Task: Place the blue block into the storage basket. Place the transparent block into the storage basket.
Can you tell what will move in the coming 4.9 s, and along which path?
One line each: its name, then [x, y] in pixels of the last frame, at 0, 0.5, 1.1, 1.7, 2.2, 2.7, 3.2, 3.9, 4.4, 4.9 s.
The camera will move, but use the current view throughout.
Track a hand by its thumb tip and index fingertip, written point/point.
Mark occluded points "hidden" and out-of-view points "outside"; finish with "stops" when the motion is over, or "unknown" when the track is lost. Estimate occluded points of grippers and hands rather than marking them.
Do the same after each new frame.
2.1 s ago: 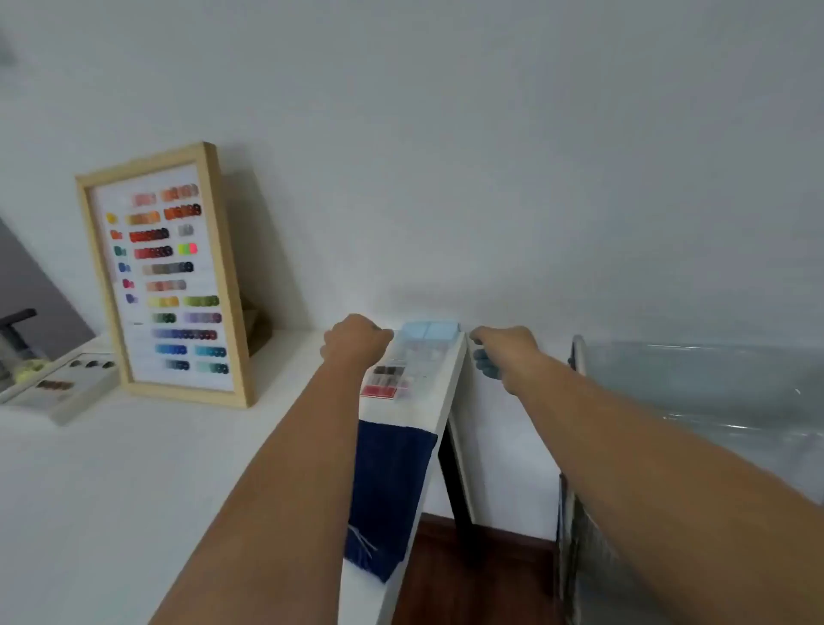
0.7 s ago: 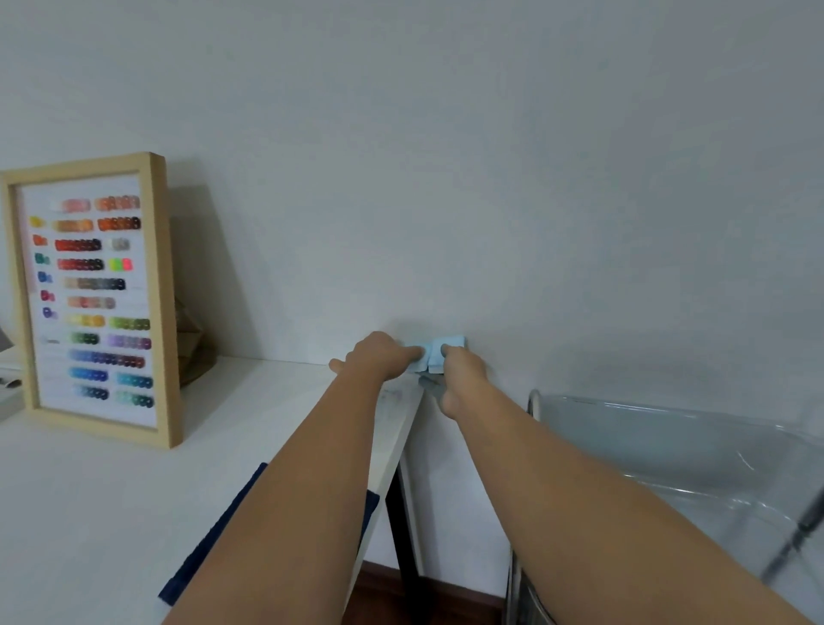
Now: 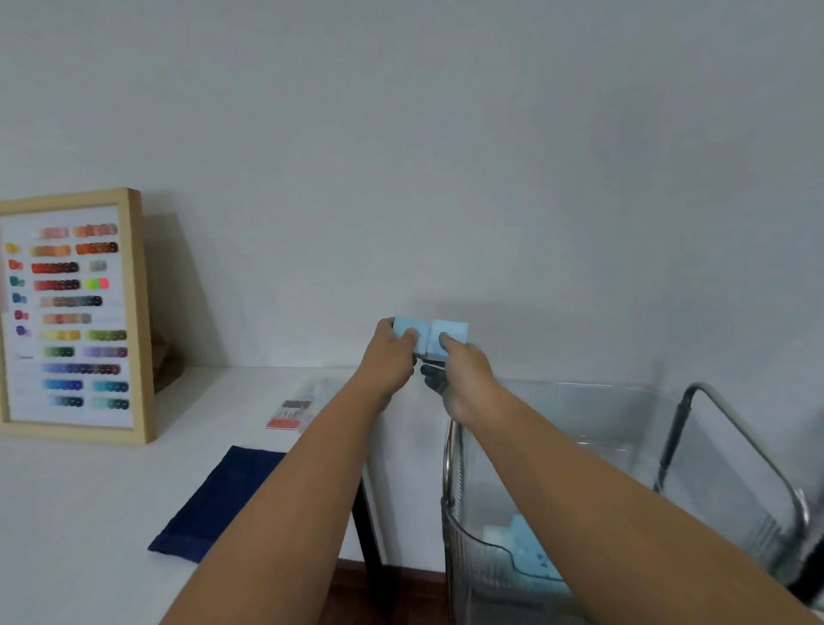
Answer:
light blue block: [411, 334] [531, 350] [590, 444] [602, 456] stops
light blue block: [449, 336] [593, 364] [633, 447] [626, 458] stops
small transparent box: [315, 385] [315, 385] [315, 385] [315, 385] [315, 385] [315, 385] [315, 385] [345, 375] [429, 332] [540, 439]
small transparent box: [342, 388] [342, 388] [342, 388] [342, 388] [342, 388] [342, 388] [342, 388] [364, 387] [473, 348] [566, 442]
left hand: [406, 331]/[406, 324] [524, 351]/[525, 334] [586, 444]/[570, 444] [591, 450]/[577, 447] [583, 444]/[578, 443] [491, 345]/[493, 330] [290, 392]/[289, 398] [346, 374]/[331, 372] [438, 341]/[439, 323] [543, 448]/[531, 435]
right hand: [441, 342]/[434, 341] [597, 373]/[597, 369] [637, 436]/[645, 445] [645, 454]/[648, 450] [649, 433]/[654, 440] [558, 364]/[556, 352] [364, 393]/[372, 394] [360, 389]/[362, 390] [478, 347]/[476, 335] [567, 445]/[563, 432]

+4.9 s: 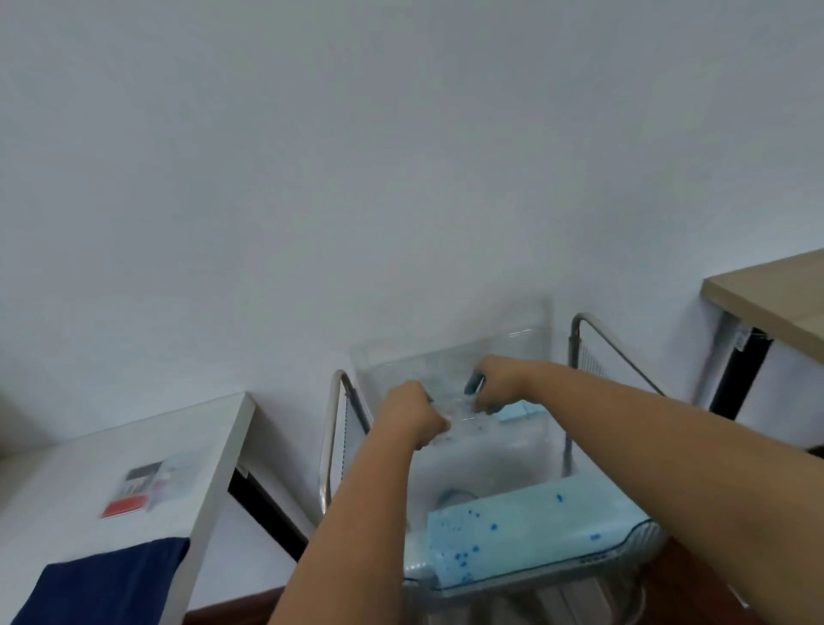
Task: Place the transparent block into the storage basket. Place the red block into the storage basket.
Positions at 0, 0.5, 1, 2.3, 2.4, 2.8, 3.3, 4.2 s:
small transparent box: [442, 416] [452, 419] [459, 422] [448, 428] [448, 428] [448, 428] [448, 428] hidden
small transparent box: [471, 408] [485, 420] [479, 419] [465, 426] [465, 426] [465, 426] hidden hidden
small transparent box: [165, 486] [165, 486] [165, 486] [165, 486] [165, 486] [217, 467] [309, 368] [425, 439]
red and black labeled box: [133, 490] [133, 490] [133, 490] [133, 490] [133, 490] [173, 470] [242, 384] [344, 372]
left hand: [447, 425]/[433, 414] [461, 433]/[439, 407] [463, 442]/[456, 414] [121, 491]/[99, 536] [140, 487]/[114, 524] [181, 475]/[154, 492] [241, 402]/[238, 390] [342, 375]/[334, 375]
right hand: [473, 411]/[469, 396] [479, 411]/[472, 393] [492, 426]/[476, 408] [180, 478]/[197, 482] [169, 473]/[194, 483] [206, 465]/[240, 442] [300, 371]/[321, 337] [424, 451]/[410, 434]

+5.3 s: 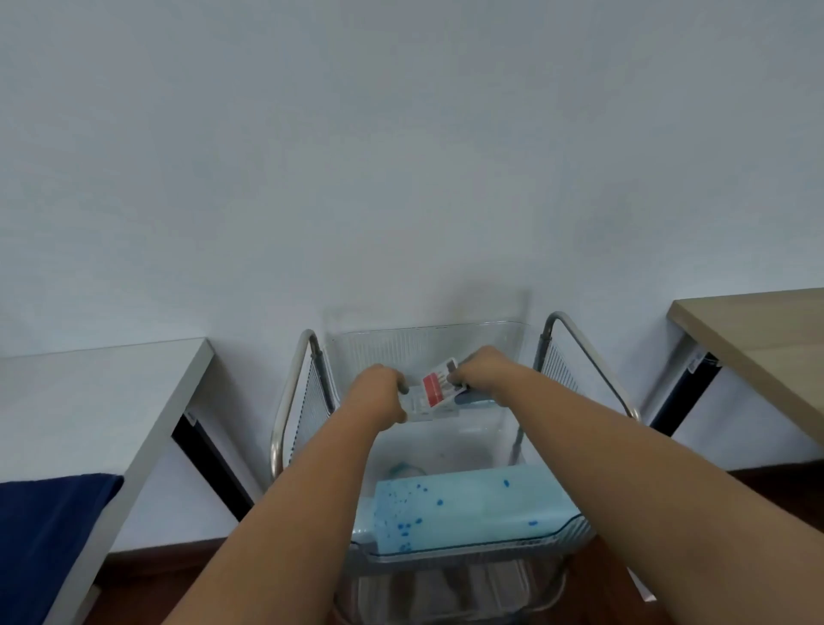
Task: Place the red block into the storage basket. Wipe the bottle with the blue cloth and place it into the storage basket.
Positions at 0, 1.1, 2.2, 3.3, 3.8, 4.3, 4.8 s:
dark blue cloth: [45, 541] [45, 541] [45, 541] [209, 494] [492, 387] [557, 402] [520, 425]
bottle of blue-green liquid: [470, 508] [470, 508] [470, 508] [470, 508] [470, 508] [467, 499] [482, 467]
left hand: [407, 418]/[405, 389] [410, 419]/[406, 400] outside [76, 451]/[73, 410] [367, 447]/[368, 408] [350, 523]/[346, 487] [426, 403]/[397, 395]
right hand: [451, 386]/[460, 381] [440, 415]/[435, 390] [319, 379]/[297, 383] [163, 493]/[149, 450] [486, 347]/[491, 331] [577, 359]/[583, 349] [544, 383]/[549, 381]

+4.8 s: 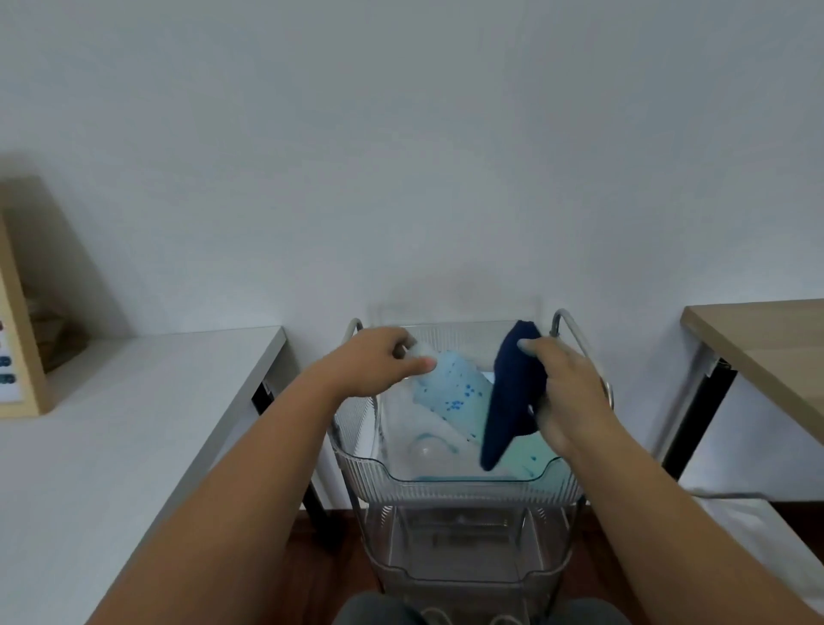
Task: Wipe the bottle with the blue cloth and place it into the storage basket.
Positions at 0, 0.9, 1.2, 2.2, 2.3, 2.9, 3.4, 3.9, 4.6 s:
dark blue cloth: [512, 390] [504, 387] [495, 395] [500, 398] [504, 395] [491, 394] [504, 379] [502, 398] [497, 398]
left hand: [432, 359]/[414, 357] [454, 343]/[473, 315] [473, 342]/[481, 317] [488, 346]/[479, 318] [478, 350]/[487, 323] [468, 348]/[472, 324] [462, 351]/[475, 329] [470, 351]/[476, 328] [483, 344]/[460, 320]
right hand: [516, 344]/[519, 343] [477, 332]/[475, 335] [478, 337]/[478, 336] [489, 341]/[489, 339] [487, 338]/[486, 337] [478, 338]/[475, 336] [456, 334]/[450, 335] [485, 343]/[488, 344] [489, 355]/[497, 348]

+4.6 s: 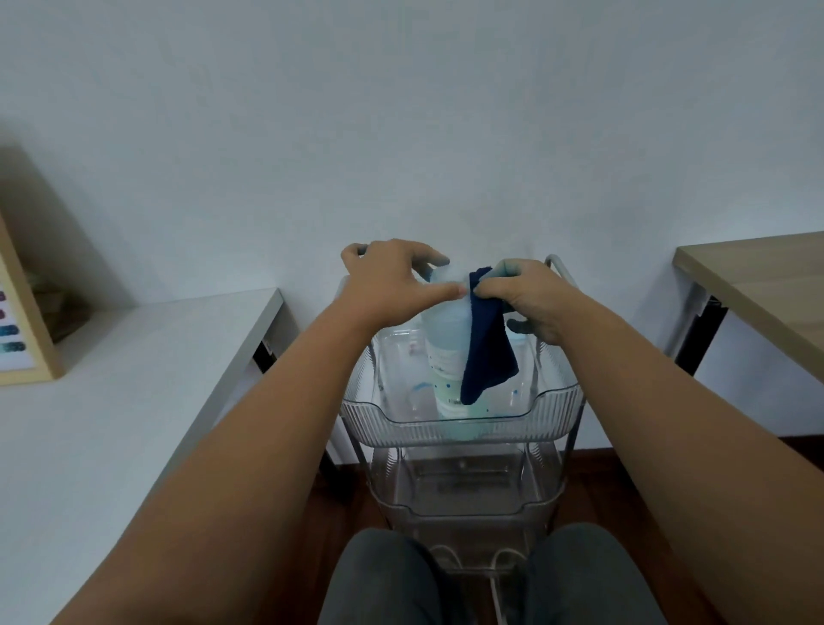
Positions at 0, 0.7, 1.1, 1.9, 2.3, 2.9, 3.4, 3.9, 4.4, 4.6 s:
dark blue cloth: [488, 341] [490, 333] [483, 333] [498, 323] [473, 356] [488, 333] [488, 346] [475, 343] [463, 329] [463, 338]
bottle of blue-green liquid: [451, 357] [453, 357] [443, 354] [452, 351] [439, 355] [445, 356] [442, 354] [431, 355] stops
left hand: [468, 281]/[446, 262] [464, 280]/[444, 263] [449, 280]/[440, 252] [457, 275]/[446, 253] [458, 279]/[429, 267] [458, 286]/[427, 265] [434, 306]/[430, 249] [440, 316]/[416, 255] [442, 313]/[431, 252] [443, 305]/[431, 255]
right hand: [476, 294]/[483, 287] [459, 278]/[469, 276] [453, 282]/[461, 277] [446, 282]/[447, 275] [458, 289]/[469, 286] [450, 284]/[447, 278] [460, 292]/[466, 285] [440, 287]/[443, 281] [421, 281]/[420, 277] [423, 286]/[425, 282]

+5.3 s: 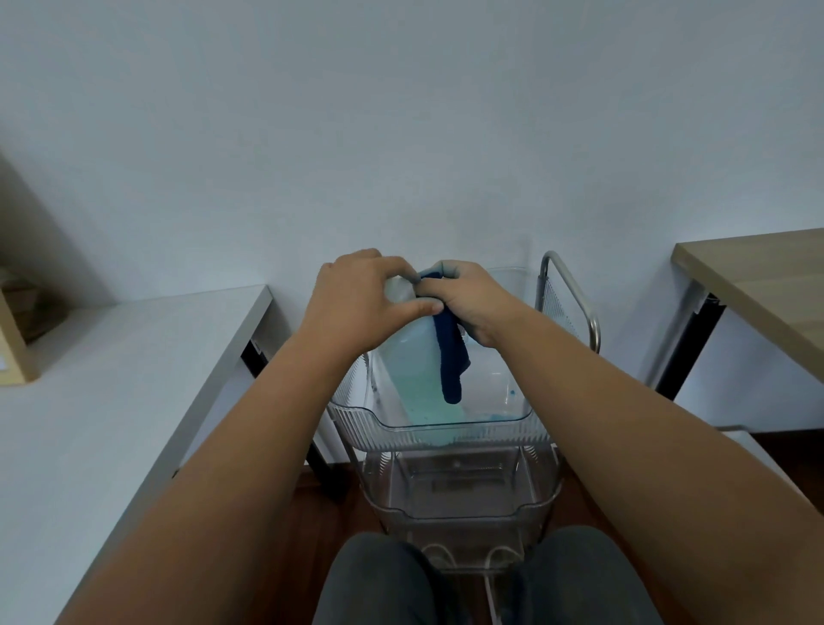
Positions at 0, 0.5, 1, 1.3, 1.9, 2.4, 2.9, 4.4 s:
dark blue cloth: [451, 348] [449, 343] [428, 361] [409, 349] [435, 346] [453, 390] [457, 397] [422, 339]
bottle of blue-green liquid: [418, 365] [419, 361] [402, 356] [387, 353] [410, 358] [418, 361] [407, 356] [395, 356]
left hand: [447, 303]/[423, 277] [403, 308]/[405, 267] [394, 285]/[365, 258] [375, 297]/[371, 263] [382, 302]/[415, 261] [420, 305]/[385, 251] [383, 329]/[408, 266] [382, 338]/[395, 277]
right hand: [410, 294]/[410, 288] [414, 285]/[421, 283] [427, 304]/[411, 314] [412, 297]/[398, 284] [438, 292]/[435, 308] [454, 340]/[443, 350] [445, 356]/[439, 364] [409, 282]/[399, 288]

